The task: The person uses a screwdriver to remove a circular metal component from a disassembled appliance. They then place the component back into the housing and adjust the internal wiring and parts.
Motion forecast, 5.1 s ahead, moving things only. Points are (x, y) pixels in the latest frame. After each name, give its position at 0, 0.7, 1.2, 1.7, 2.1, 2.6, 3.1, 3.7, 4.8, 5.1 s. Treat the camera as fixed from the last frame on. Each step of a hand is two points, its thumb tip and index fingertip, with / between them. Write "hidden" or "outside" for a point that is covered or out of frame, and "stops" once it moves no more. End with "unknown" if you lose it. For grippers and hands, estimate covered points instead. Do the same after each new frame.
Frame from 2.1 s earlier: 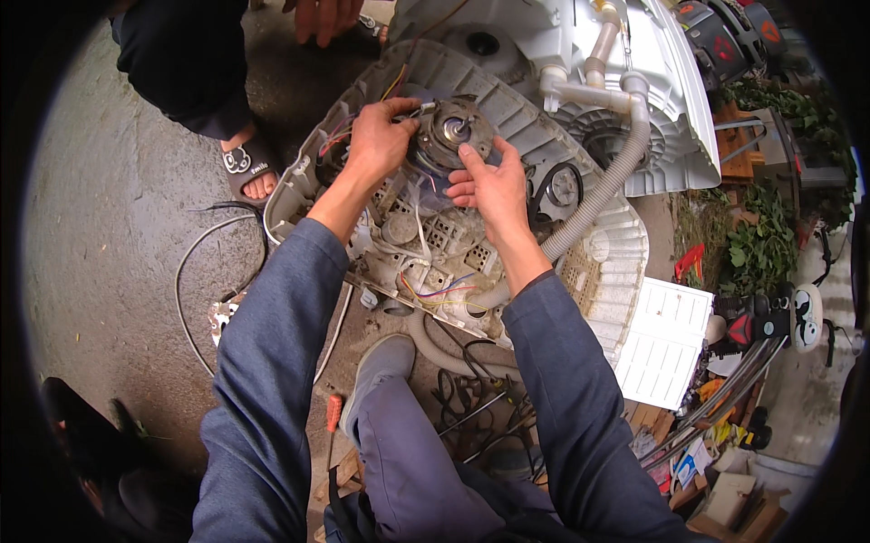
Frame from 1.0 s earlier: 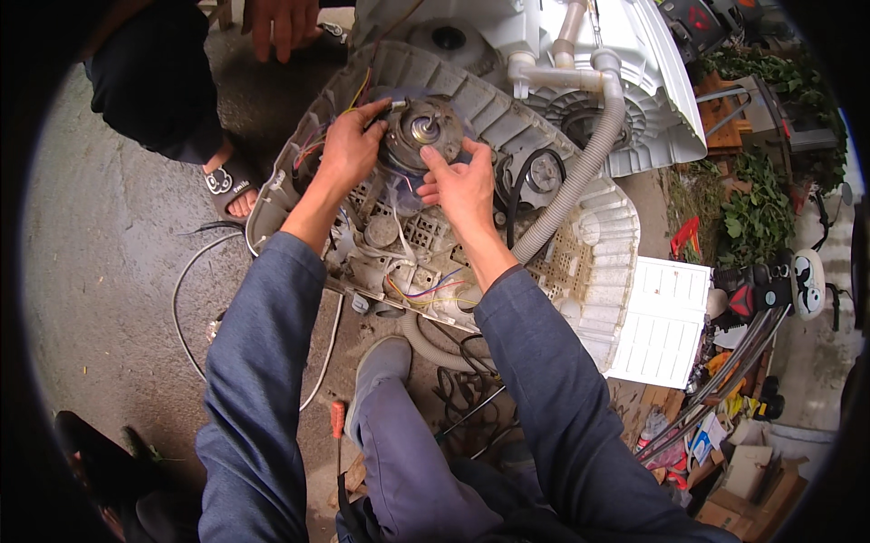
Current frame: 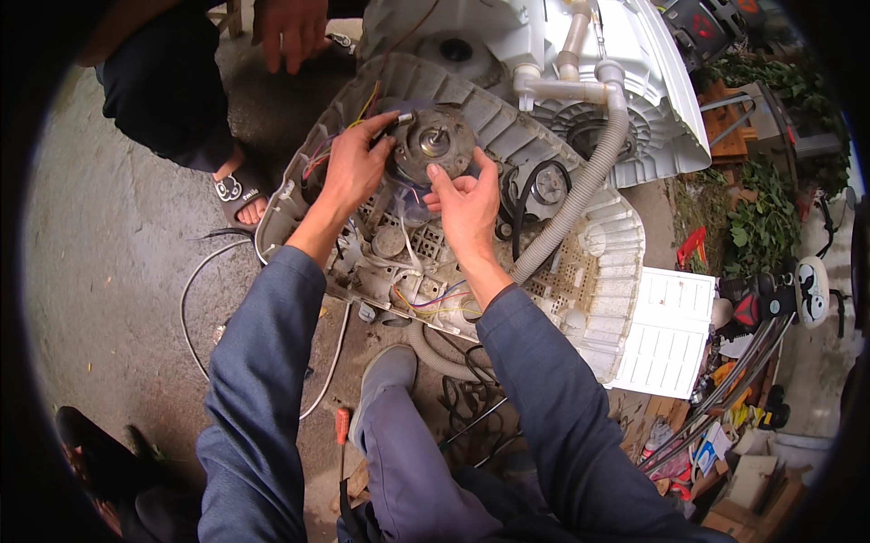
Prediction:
round metal brake plate with black cable: (432, 144) (451, 149) (459, 126) (446, 135) (439, 142) (441, 141) (438, 142) (434, 141) (435, 140) (441, 135)
left hand: (391, 138)/(394, 112) (410, 149)/(412, 123) (420, 144)/(406, 127) (421, 168)/(414, 163) (420, 174)/(404, 174) (421, 173)/(400, 139) (422, 178)/(396, 144) (422, 178)/(392, 143) (425, 178)/(395, 144) (436, 177)/(403, 143)
right hand: (433, 166)/(469, 156) (466, 178)/(491, 165) (490, 138)/(499, 124) (476, 135)/(486, 123) (454, 151)/(474, 127) (454, 151)/(480, 127) (451, 155)/(471, 129) (449, 151)/(466, 126) (457, 147)/(467, 126) (470, 131)/(477, 124)

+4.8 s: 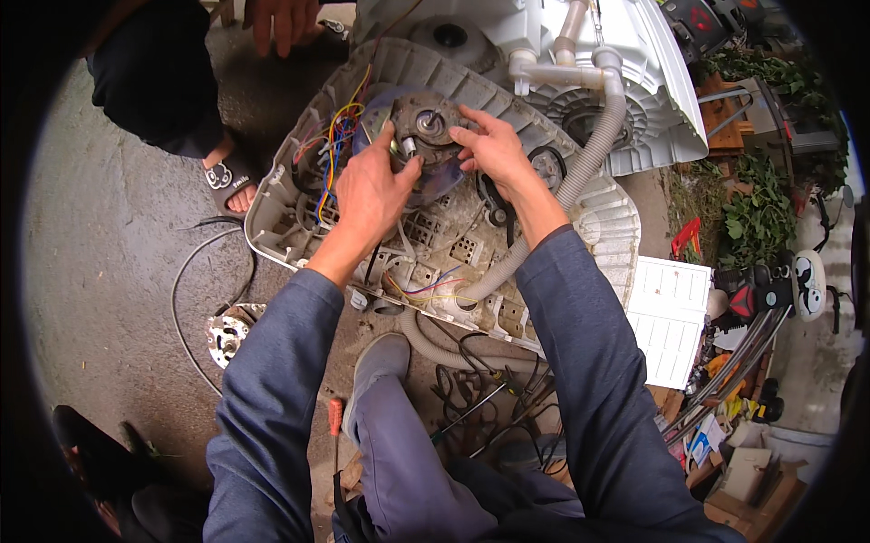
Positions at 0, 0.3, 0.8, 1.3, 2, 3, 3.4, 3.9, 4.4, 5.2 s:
round metal brake plate with black cable: (428, 125) (435, 119) (424, 122) (425, 124) (427, 123) (448, 114) (482, 120) (512, 123) (484, 142) (433, 111)
left hand: (418, 162)/(387, 129) (429, 161)/(396, 127) (435, 181)/(396, 143) (437, 193)/(396, 148) (434, 195)/(395, 145) (459, 192)/(412, 129) (503, 215)/(447, 137) (525, 214)/(480, 131) (498, 188)/(474, 152) (411, 131)/(434, 139)
right hand: (450, 132)/(461, 112) (464, 116)/(471, 110) (457, 112)/(464, 108) (457, 117)/(464, 110) (457, 118)/(469, 112) (482, 116)/(487, 112) (514, 126)/(517, 118) (536, 131)/(530, 121) (520, 134)/(518, 120) (481, 121)/(481, 115)

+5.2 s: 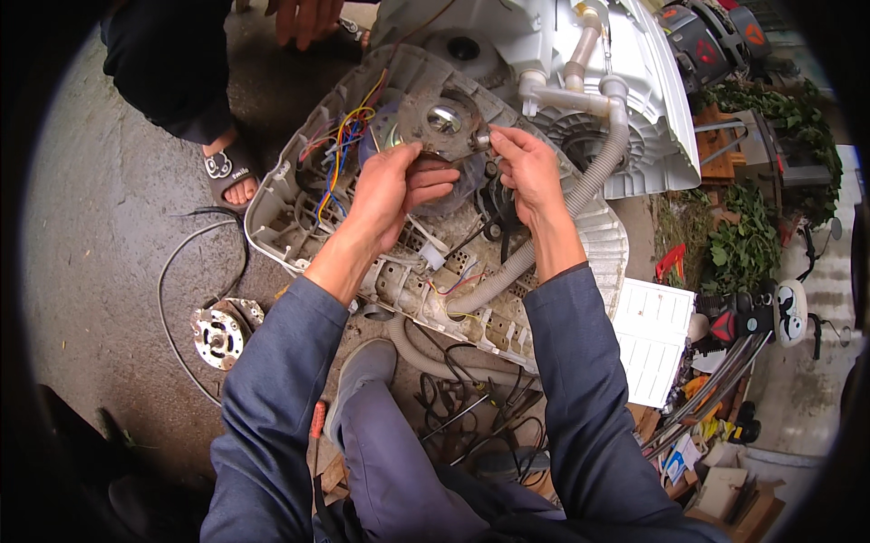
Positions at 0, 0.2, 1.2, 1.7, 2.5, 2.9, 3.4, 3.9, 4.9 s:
round metal brake plate with black cable: (442, 124) (441, 131) (437, 141) (435, 140) (435, 137) (437, 137) (436, 137) (442, 130) (438, 137)
left hand: (420, 141)/(440, 150) (429, 160)/(444, 172) (423, 168)/(404, 108) (419, 165)/(391, 103) (417, 159)/(396, 105) (422, 164)/(394, 105) (426, 166)/(395, 110) (428, 134)/(395, 90) (421, 166)/(392, 109)
right hand: (487, 137)/(487, 131) (475, 144)/(482, 130) (466, 154)/(477, 144) (465, 155)/(478, 146) (462, 151)/(474, 142) (466, 150)/(476, 137) (469, 147)/(477, 132) (477, 134)/(476, 133) (469, 144)/(478, 129)

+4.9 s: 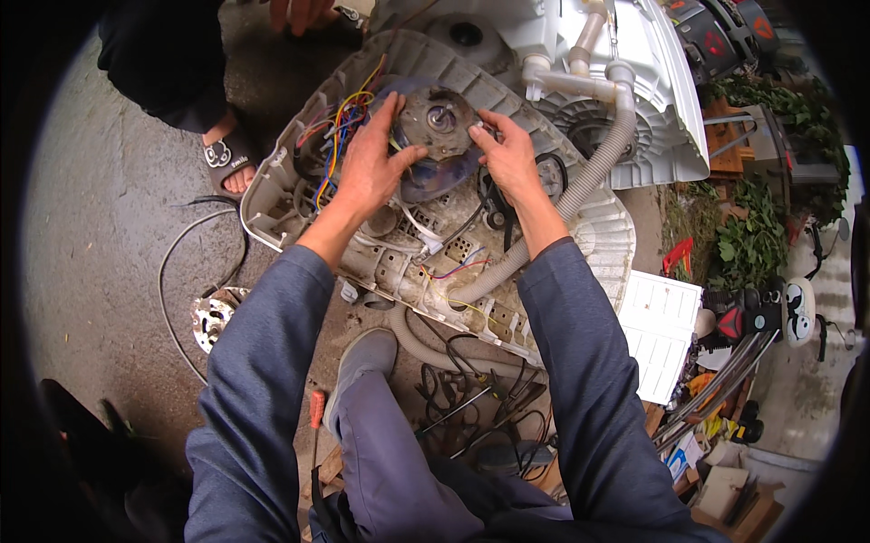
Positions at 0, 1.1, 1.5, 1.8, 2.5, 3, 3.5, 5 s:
round metal brake plate with black cable: (439, 122) (451, 113) (462, 98) (454, 108) (438, 119) (453, 129) (540, 282) (437, 119)
left hand: (421, 151)/(391, 94) (438, 147)/(404, 70) (440, 130)/(410, 58) (429, 137)/(408, 75) (411, 142)/(397, 86) (411, 113)/(415, 111) (422, 202)/(472, 205) (406, 137)/(402, 140)
right hand: (471, 129)/(480, 115) (491, 122)/(497, 106) (502, 111)/(508, 100) (492, 122)/(502, 110) (465, 138)/(483, 125) (489, 123)/(496, 98) (604, 243)/(558, 194) (482, 132)/(489, 127)

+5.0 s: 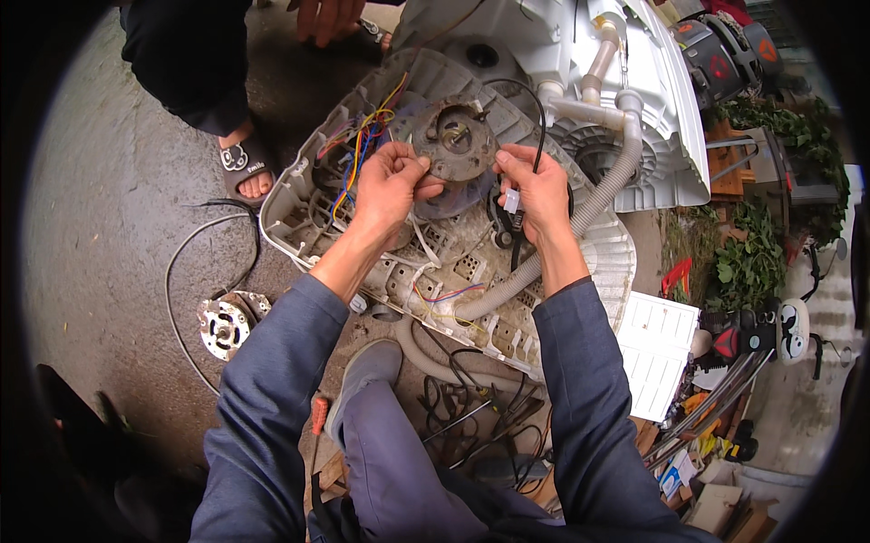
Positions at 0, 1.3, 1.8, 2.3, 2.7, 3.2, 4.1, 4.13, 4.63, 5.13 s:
left hand: (424, 156)/(420, 159) (436, 171)/(403, 123) (437, 178)/(415, 123) (434, 177)/(412, 122) (435, 174)/(412, 121) (436, 174)/(414, 122) (438, 179)/(413, 125) stops
right hand: (497, 155)/(503, 150) (487, 140)/(488, 132) (489, 142)/(490, 133) (485, 143)/(485, 133) (486, 140)/(485, 132) (485, 140)/(485, 133) (484, 142)/(485, 136) stops

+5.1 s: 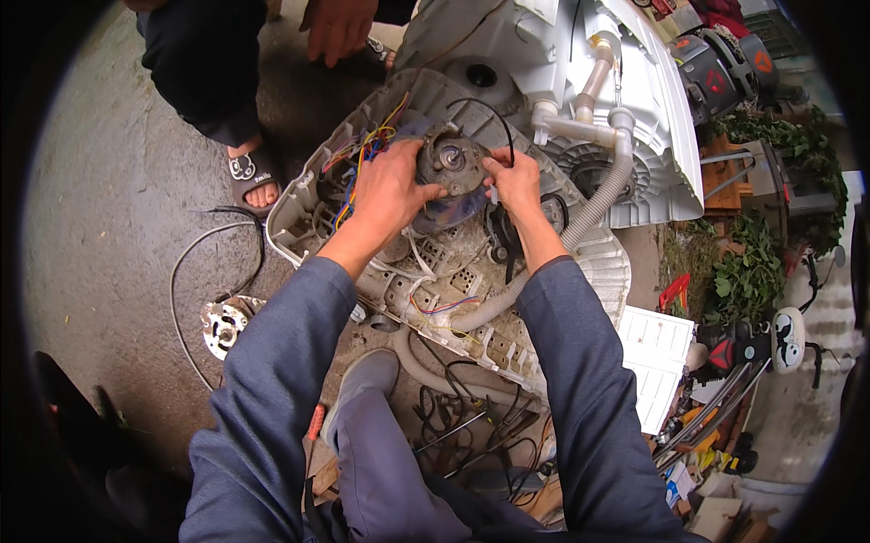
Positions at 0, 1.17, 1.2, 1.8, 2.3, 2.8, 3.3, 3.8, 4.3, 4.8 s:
round metal brake plate with black cable: (450, 162) (451, 157) (452, 158) (484, 132) (444, 143) (442, 192) (464, 158) (453, 164) stops
left hand: (440, 194)/(418, 145) (436, 189)/(410, 134) (438, 190)/(412, 139) (454, 122)/(441, 108) (419, 119)/(431, 115) (440, 154)/(453, 154) (448, 160)/(431, 118) (446, 203)/(422, 119) (431, 191)/(418, 117) (434, 190)/(423, 117)
right hand: (483, 161)/(484, 157) (486, 160)/(487, 156) (488, 160)/(489, 156) (511, 159)/(512, 143) (505, 232)/(514, 206) (502, 226)/(492, 209) (484, 187)/(480, 190) (460, 198)/(492, 175) (450, 197)/(483, 168) (453, 197)/(484, 172)

